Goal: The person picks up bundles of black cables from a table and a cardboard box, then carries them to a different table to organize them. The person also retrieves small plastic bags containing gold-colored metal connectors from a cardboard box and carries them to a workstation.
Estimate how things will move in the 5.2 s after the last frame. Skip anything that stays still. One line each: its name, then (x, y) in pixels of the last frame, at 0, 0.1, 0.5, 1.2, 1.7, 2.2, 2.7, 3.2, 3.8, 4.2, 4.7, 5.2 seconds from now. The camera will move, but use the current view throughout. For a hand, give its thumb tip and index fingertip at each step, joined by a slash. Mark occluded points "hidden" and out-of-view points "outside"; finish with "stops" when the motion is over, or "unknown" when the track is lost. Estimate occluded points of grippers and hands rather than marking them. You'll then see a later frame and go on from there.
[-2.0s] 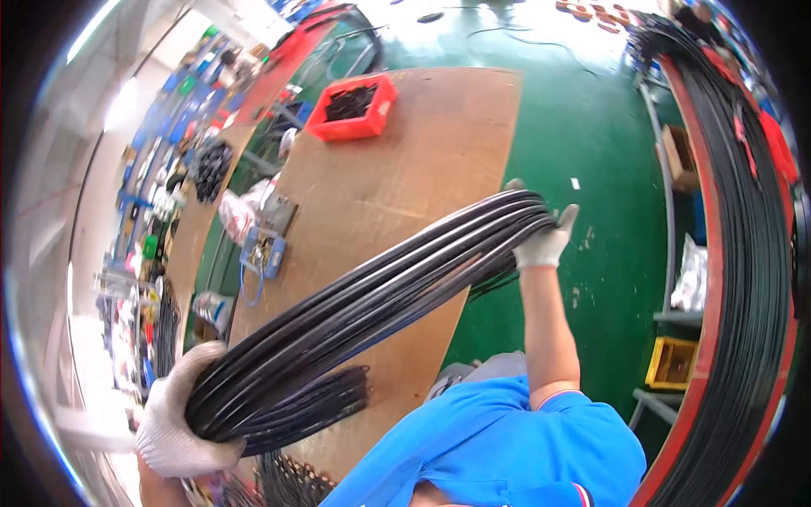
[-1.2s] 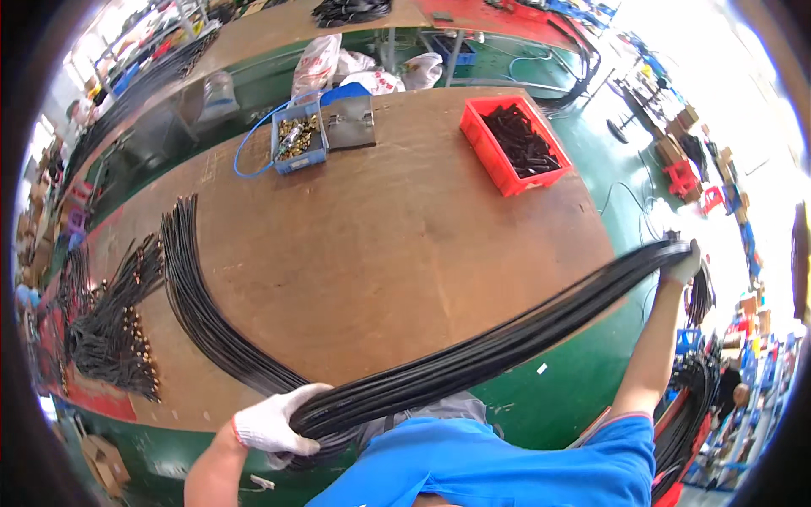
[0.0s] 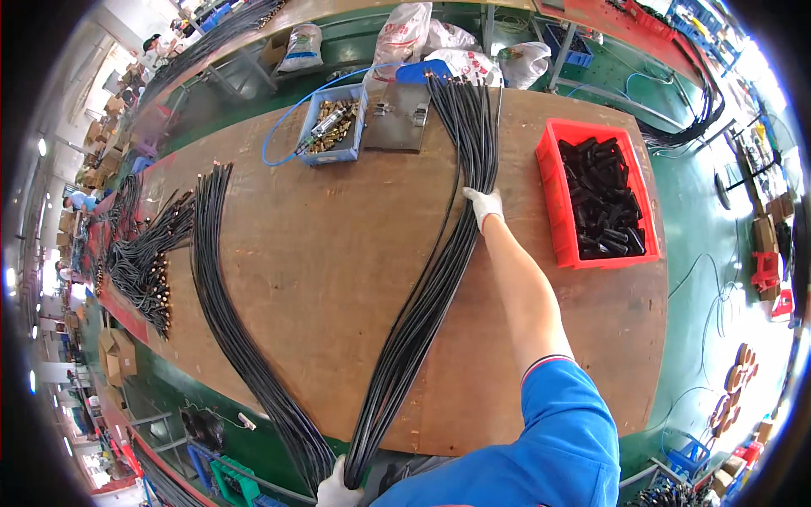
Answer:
long taped bundle of black cables: (384, 395) (385, 397) (398, 400) (383, 434) (397, 438) (376, 492) (305, 459) (305, 439) (303, 441) (285, 397) (205, 347) (205, 347)
left hand: (365, 490)/(340, 457) (370, 491)/(344, 459) (386, 493)/(360, 463) (401, 473)/(382, 449) (412, 466)/(395, 440) (327, 461)/(345, 447) (257, 400)/(261, 395) (312, 458)/(299, 455) (331, 486)/(334, 484) (282, 471)/(285, 467) (284, 480)/(289, 480) (244, 449)/(253, 452)
right hand: (466, 191)/(486, 187) (458, 198)/(491, 190) (451, 209)/(471, 182) (448, 275)/(471, 248) (410, 453)/(411, 446) (404, 464)/(402, 462) (339, 435)/(334, 440) (323, 438)/(336, 443) (310, 410)/(320, 399) (320, 395)/(325, 390) (186, 354)/(189, 351) (152, 411)/(155, 407)

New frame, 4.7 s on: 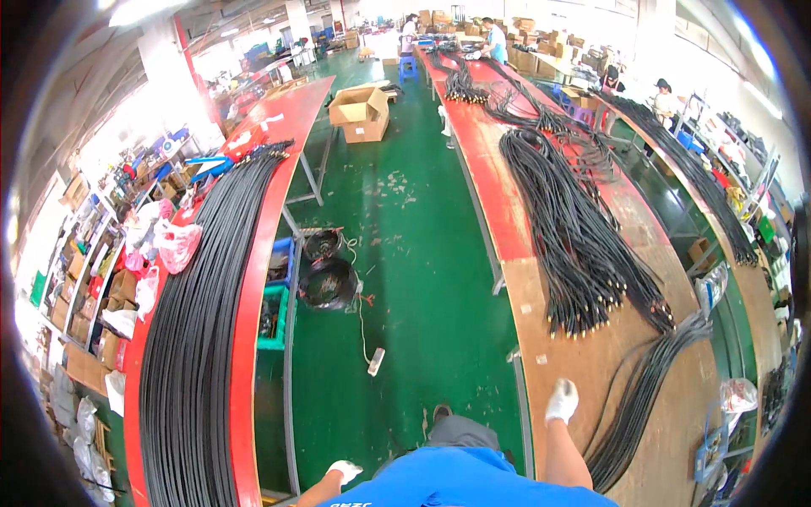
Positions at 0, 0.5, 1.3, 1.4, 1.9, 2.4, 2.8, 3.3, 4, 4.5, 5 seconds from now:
left hand: (360, 470)/(356, 467) (376, 402)/(370, 409) (360, 215)/(358, 221) (366, 214)/(362, 221) (367, 207)/(364, 214) (364, 124)/(362, 127) (361, 136)/(356, 142) (372, 120)/(370, 125) (384, 90)/(382, 94) (383, 93)/(380, 97) (365, 82)/(363, 85)
right hand: (560, 382)/(560, 381) (404, 264)/(406, 263) (462, 251)/(465, 259) (454, 224)/(458, 232) (435, 154)/(439, 158) (442, 143)/(442, 148) (436, 130)/(438, 135) (433, 99)/(434, 102) (430, 81)/(430, 83) (417, 69)/(417, 70) (410, 73)/(411, 75)

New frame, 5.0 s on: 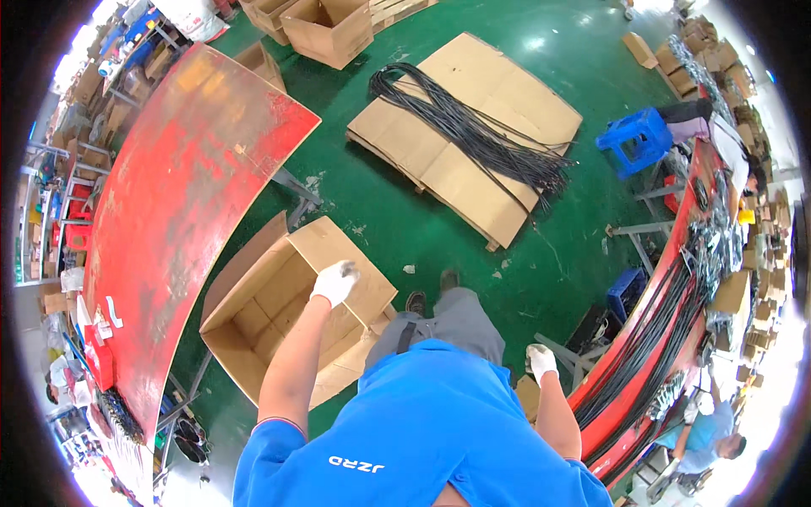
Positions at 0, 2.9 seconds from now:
long taped bundle of black cables: (469, 132) (399, 91)
left hand: (355, 277)/(351, 265) (230, 97)/(221, 96)
right hand: (528, 349)/(526, 347) (383, 63)/(375, 72)

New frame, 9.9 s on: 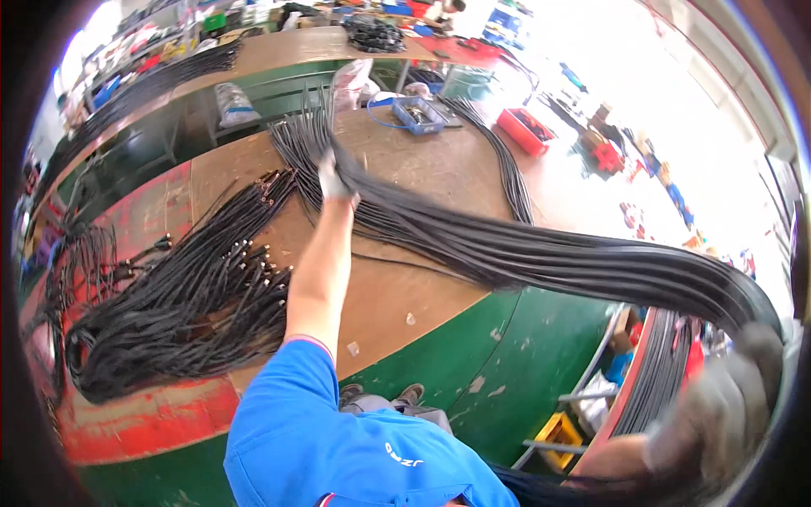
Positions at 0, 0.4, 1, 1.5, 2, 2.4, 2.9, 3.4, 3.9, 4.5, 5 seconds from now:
long taped bundle of black cables: (583, 264) (659, 212) (590, 186) (607, 209) (585, 176) (576, 164) (551, 170) (531, 180) (511, 211) (519, 218) (519, 218)
left hand: (329, 151)/(343, 145) (528, 339)/(533, 299) (627, 238)/(623, 232) (634, 195)/(634, 189) (598, 188)/(600, 186) (546, 213)/(549, 205) (564, 225)/(552, 225) (541, 209)/(536, 210) (535, 226)/(532, 227) (536, 242)/(535, 247) (536, 250)/(531, 254)

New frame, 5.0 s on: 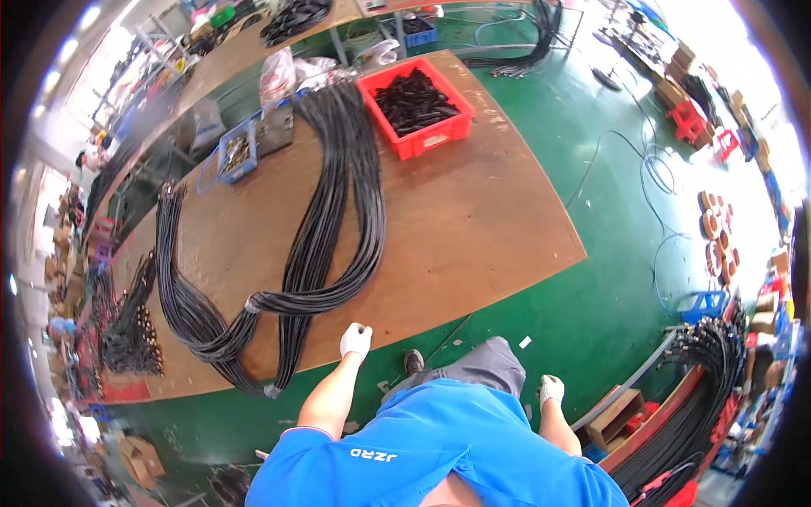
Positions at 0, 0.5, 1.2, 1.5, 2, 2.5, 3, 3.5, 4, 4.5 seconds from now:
left hand: (369, 328)/(363, 332) (459, 300)/(429, 305) (509, 257)/(489, 256) (494, 225)/(481, 243) (525, 130)/(510, 134) (499, 128)/(495, 134) (484, 53)/(481, 61) (487, 78)/(489, 87) (419, 44)/(419, 52) (392, 62)/(398, 66)
right hand: (544, 375)/(544, 374) (601, 353)/(598, 353) (662, 259)/(660, 260) (652, 225)/(650, 228) (592, 106)/(595, 108) (555, 58)/(555, 61) (568, 76)/(569, 80) (498, 22)/(498, 24) (412, 23)/(410, 26) (353, 19)/(352, 22)

